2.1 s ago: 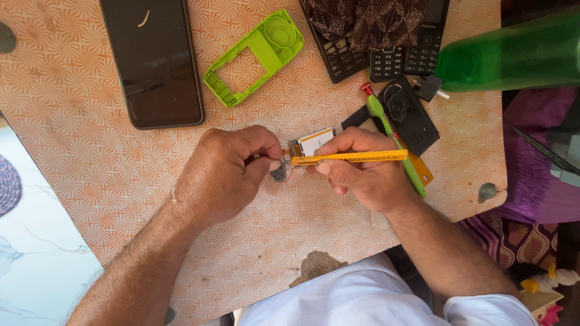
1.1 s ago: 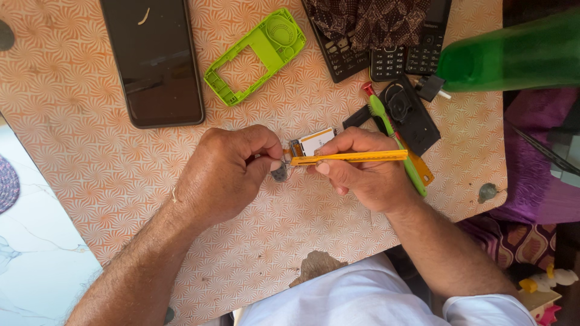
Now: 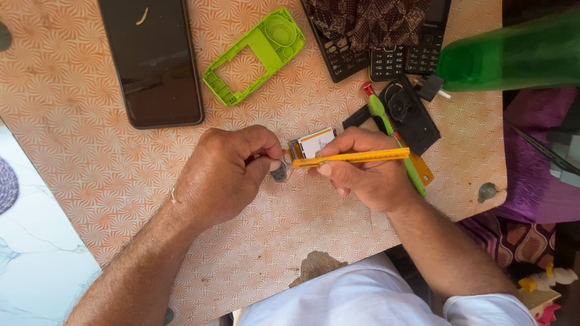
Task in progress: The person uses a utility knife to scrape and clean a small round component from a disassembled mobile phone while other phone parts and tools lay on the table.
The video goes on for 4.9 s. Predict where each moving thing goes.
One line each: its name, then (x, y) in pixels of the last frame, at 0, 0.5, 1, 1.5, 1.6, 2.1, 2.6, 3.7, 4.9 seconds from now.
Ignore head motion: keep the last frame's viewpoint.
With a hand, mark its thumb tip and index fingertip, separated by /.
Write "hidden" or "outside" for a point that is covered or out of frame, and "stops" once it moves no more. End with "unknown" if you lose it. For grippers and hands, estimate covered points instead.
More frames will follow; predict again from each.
left hand: (273, 162)/(277, 157) (289, 154)/(293, 147) (288, 156)/(288, 150) (281, 160)/(282, 154) (285, 159)/(286, 154) (283, 160)/(285, 153) (279, 159)/(282, 155) (271, 162)/(275, 159) (270, 164)/(275, 161)

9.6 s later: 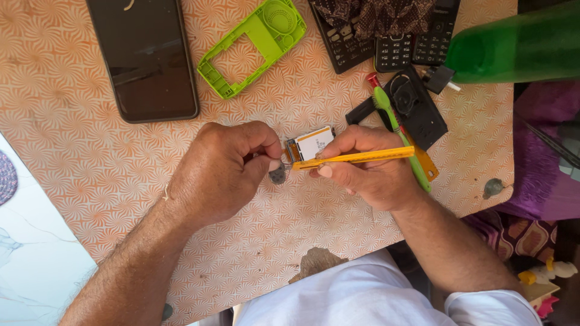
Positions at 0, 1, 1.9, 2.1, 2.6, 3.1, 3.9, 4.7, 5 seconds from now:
yellow utility knife: (353, 158) (326, 192) (303, 196) (308, 197) (322, 211) (362, 187) (333, 157) (306, 175) (322, 182)
small round phone speaker with wires: (277, 175) (278, 177) (277, 175) (277, 175) (276, 173) (281, 169) (284, 159) stops
left hand: (269, 161)/(275, 159) (269, 164)/(271, 159) (268, 163)/(271, 157) (267, 162)/(269, 157) (267, 162)/(270, 156) (277, 157)/(275, 152) (282, 166)/(285, 154) stops
right hand: (327, 170)/(326, 158) (300, 190)/(304, 170) (290, 189)/(294, 180) (291, 192)/(297, 184) (302, 203)/(312, 200) (319, 186)/(323, 172) (295, 174)/(294, 154) (293, 177)/(303, 166) (312, 184)/(317, 177)

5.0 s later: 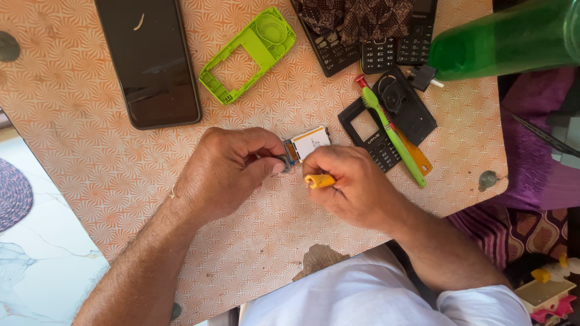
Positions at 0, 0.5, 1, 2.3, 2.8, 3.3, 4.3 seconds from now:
yellow utility knife: (320, 181) (332, 186) (367, 210) (351, 174) stops
right hand: (310, 184)/(315, 177) (312, 191)/(320, 192) (337, 210)/(326, 214) (328, 179)/(327, 166) (327, 180)/(327, 167) stops

